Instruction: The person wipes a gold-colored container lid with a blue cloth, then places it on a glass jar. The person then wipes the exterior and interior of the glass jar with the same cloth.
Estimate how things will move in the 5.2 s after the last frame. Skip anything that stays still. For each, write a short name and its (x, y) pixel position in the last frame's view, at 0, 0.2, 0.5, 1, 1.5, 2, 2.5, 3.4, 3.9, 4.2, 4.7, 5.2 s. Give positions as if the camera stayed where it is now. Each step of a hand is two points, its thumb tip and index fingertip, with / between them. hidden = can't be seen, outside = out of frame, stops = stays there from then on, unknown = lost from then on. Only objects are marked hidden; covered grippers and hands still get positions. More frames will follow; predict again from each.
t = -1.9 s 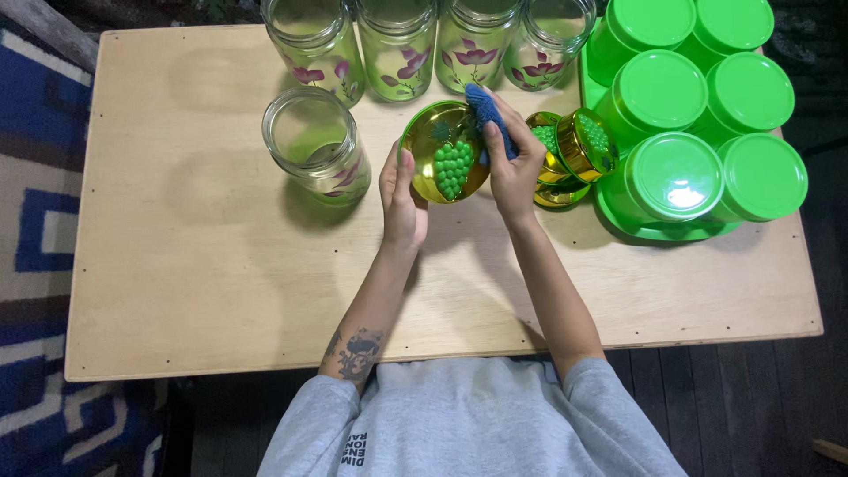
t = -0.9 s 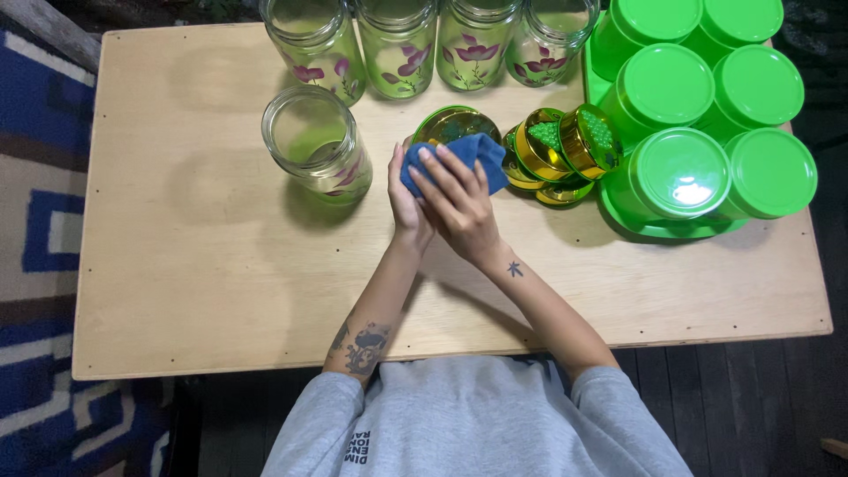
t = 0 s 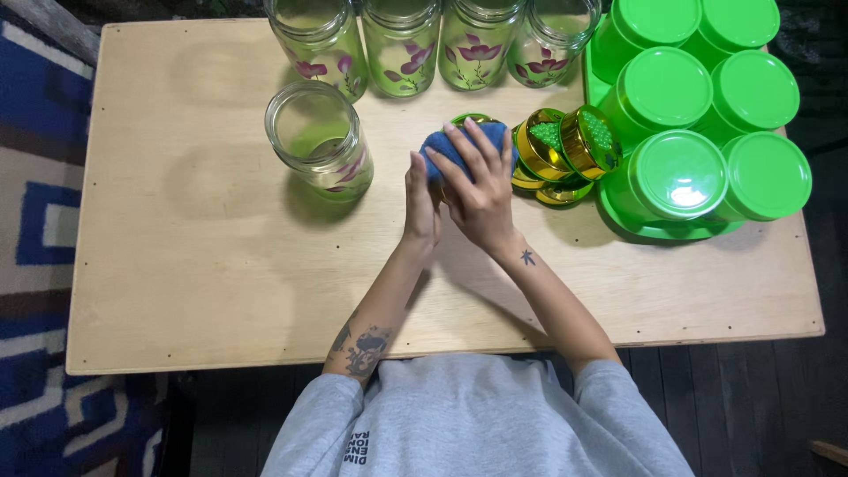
gold lid with green grapes: (468, 154) (466, 176) (452, 157) (488, 155) (455, 135) (459, 148) (475, 170) (481, 170) (463, 161) (463, 146) (472, 169) (455, 139)
blue cloth: (466, 150) (477, 133) (506, 143) (535, 114) (510, 140) (520, 131) (523, 124) (519, 119) (475, 127) (463, 168) (471, 126) (470, 171)
left hand: (414, 152)/(448, 139) (465, 174)/(464, 154) (427, 157)/(432, 137) (503, 211)/(456, 108) (481, 185)/(409, 97) (486, 198)/(420, 110) (493, 223)/(444, 124) (487, 227)/(460, 115) (482, 206)/(438, 114) (475, 205)/(429, 117) (489, 214)/(449, 120) (474, 180)/(421, 99)
right hand: (445, 178)/(435, 153) (476, 134)/(472, 123) (502, 152)/(499, 130) (535, 121)/(526, 97) (506, 163)/(521, 118) (525, 150)/(521, 119) (534, 127)/(511, 125) (530, 129)/(508, 124) (490, 161)/(472, 103) (439, 206)/(427, 179) (476, 142)/(467, 111) (447, 196)/(438, 168)

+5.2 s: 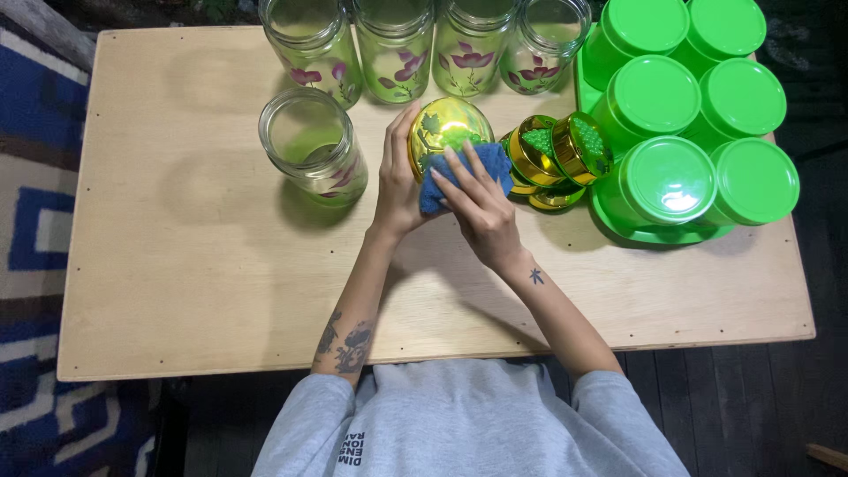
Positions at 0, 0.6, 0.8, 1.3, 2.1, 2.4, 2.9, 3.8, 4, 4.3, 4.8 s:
gold lid with green grapes: (450, 140) (444, 151) (462, 150) (449, 150) (445, 145) (472, 180) (496, 161) (514, 157) (517, 147) (457, 113) (444, 121)
blue cloth: (465, 175) (488, 142) (500, 149) (499, 151) (450, 234) stops
glass jar with painted flowers: (314, 150) (314, 150) (314, 150) (314, 150) (314, 150) (314, 150) (314, 150) (389, 142) (423, 140) (436, 144) (435, 146)
left hand: (471, 181)/(416, 101) (478, 193)/(406, 118) (485, 217)/(425, 116) (479, 194)/(411, 111) (472, 204)/(407, 99) (475, 246)/(447, 129) (373, 210)/(239, 123) (427, 163)/(318, 99) (458, 169)/(358, 92) (468, 176)/(373, 94) (450, 187)/(404, 111)
right hand: (443, 197)/(434, 170) (485, 142)/(479, 122) (500, 142)/(485, 129) (500, 155)/(498, 126) (488, 231)/(502, 169) (492, 238)/(499, 129) (503, 216)/(522, 114) (511, 209)/(549, 113) (515, 202)/(555, 103) (463, 169)/(486, 64) (454, 186)/(476, 56)

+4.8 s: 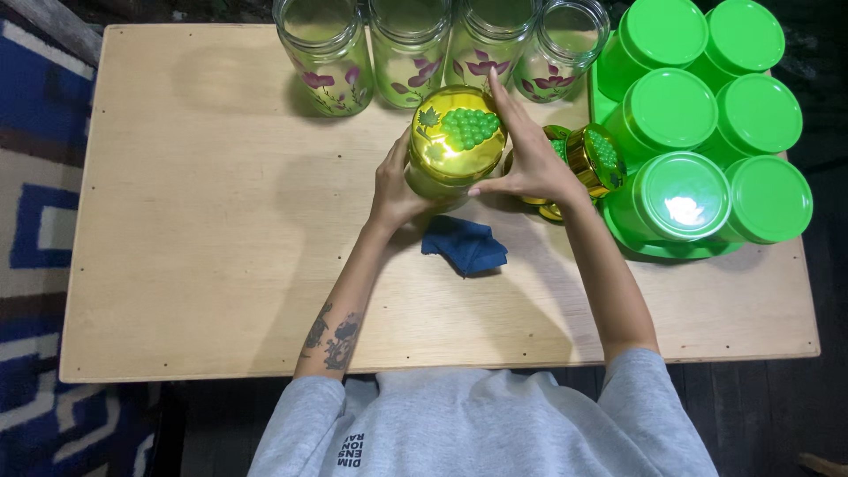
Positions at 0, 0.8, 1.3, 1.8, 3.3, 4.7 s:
gold lid with green grapes: (457, 133) (448, 132) (448, 131) (449, 132) (447, 133) (231, 113)
glass jar with painted flowers: (447, 156) (441, 157) (442, 155) (442, 155) (442, 155) (259, 163)
left hand: (459, 197)/(415, 120) (458, 199)/(413, 121) (456, 199)/(415, 121) (457, 199)/(411, 121) (456, 196)/(413, 120) (274, 176)/(167, 133)
right hand: (465, 197)/(492, 69) (454, 191)/(412, 107) (418, 166)/(445, 72) (444, 154)/(505, 108) (423, 170)/(436, 83) (308, 201)/(293, 126)

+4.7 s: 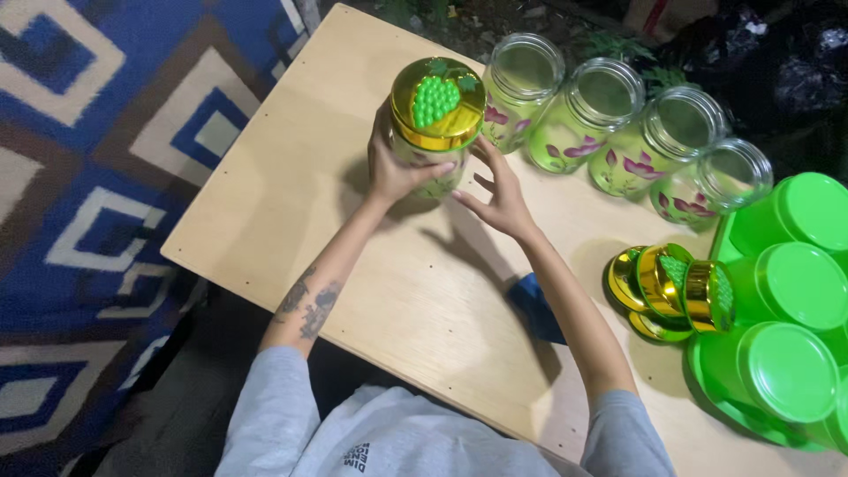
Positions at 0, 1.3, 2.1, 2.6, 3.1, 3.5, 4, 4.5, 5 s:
gold lid with green grapes: (437, 102) (387, 18) (400, 3) stops
blue cloth: (535, 307) (535, 307) (535, 307) (535, 307) (535, 307) (535, 307) (551, 296) (573, 165) (556, 182)
glass jar with painted flowers: (429, 148) (390, 65) (403, 55) stops
glass jar with painted flowers: (514, 93) (514, 93) (515, 83) (509, 126) (580, 199) (580, 200) (580, 206) stops
left hand: (449, 164)/(396, 94) (381, 78)/(372, 7) (512, 115)/(475, 29) (518, 160)/(496, 90) (589, 240)/(567, 163) (567, 237)/(533, 193) (522, 295)/(533, 275) (563, 181)/(561, 151) (546, 177)/(561, 174)
right hand: (454, 197)/(479, 135) (371, 91)/(428, 37) (513, 162)/(517, 145) (534, 188)/(567, 149) (571, 237)/(631, 187) (578, 247)/(666, 182) (576, 223)/(656, 164) (578, 226)/(656, 169) (579, 225)/(657, 171)

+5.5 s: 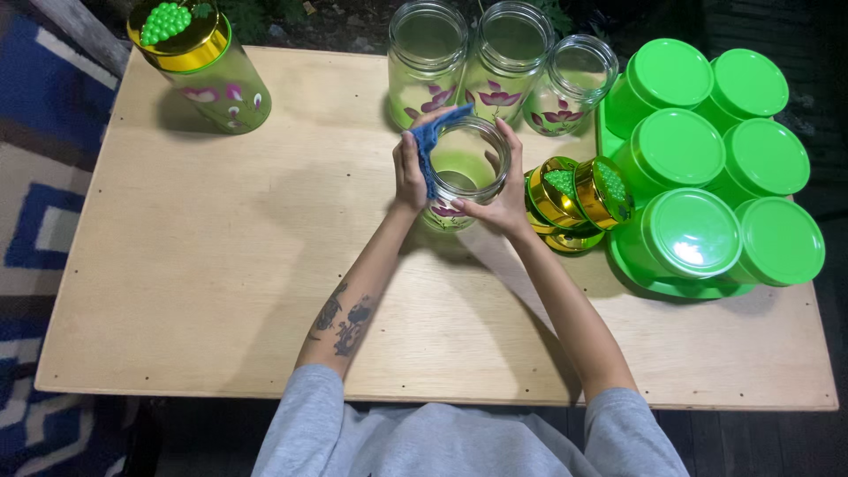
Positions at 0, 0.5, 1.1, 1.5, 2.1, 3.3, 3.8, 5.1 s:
blue cloth: (429, 140) (446, 184) (422, 137) (413, 182) (416, 170) (496, 232) (477, 193) (432, 169)
glass jar with painted flowers: (462, 172) (463, 173) (458, 173) (459, 176) (453, 179) (476, 194) (478, 196) (471, 202)
left hand: (404, 130)/(447, 110) (462, 196)/(453, 179) (408, 121)/(419, 133) (415, 186)/(418, 167) (404, 162)/(427, 170) (497, 285)/(516, 247) (485, 232)/(498, 185) (426, 150)/(453, 153)
right hand: (452, 201)/(501, 121) (457, 201)/(497, 124) (455, 204)/(497, 124) (450, 204)/(495, 125) (447, 215)/(493, 132) (519, 169)/(472, 169) (521, 164)/(478, 159) (501, 184)/(502, 135)

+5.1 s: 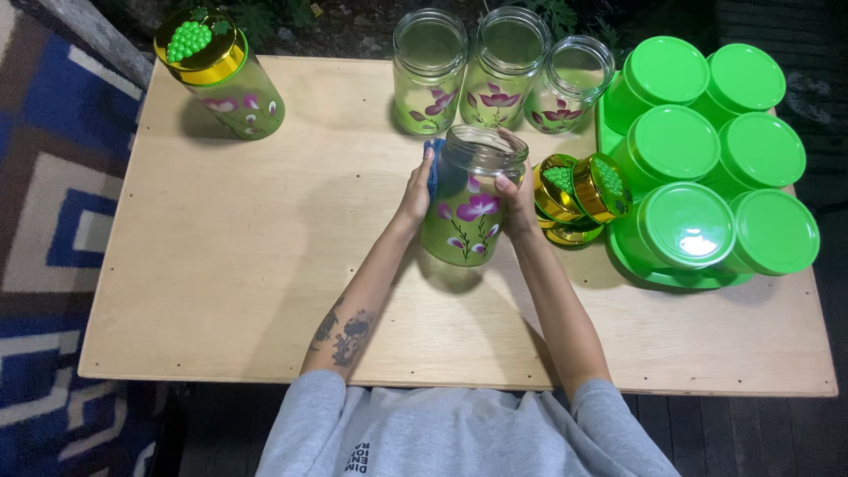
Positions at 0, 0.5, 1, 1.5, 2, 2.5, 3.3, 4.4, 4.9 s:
blue cloth: (433, 166) (454, 168) (429, 199) (416, 196) (432, 138) (468, 145) (410, 149) (435, 193) (445, 210)
glass jar with painted flowers: (472, 196) (474, 186) (488, 165) (474, 155) (477, 180) (474, 185) (461, 200) (485, 188) (455, 182)
left hand: (428, 146)/(455, 148) (467, 174)/(433, 136) (422, 172)/(452, 174) (419, 193)/(419, 181) (432, 136)/(447, 132) (492, 174)/(479, 119) (409, 154)/(425, 155) (433, 178)/(451, 188) (440, 212)/(406, 165)
right hand: (500, 178)/(502, 129) (494, 165)/(501, 127) (519, 155)/(537, 105) (507, 155)/(540, 110) (503, 179)/(521, 118) (499, 180)/(506, 118) (481, 189)/(487, 127) (514, 169)/(523, 116) (455, 198)/(489, 125)

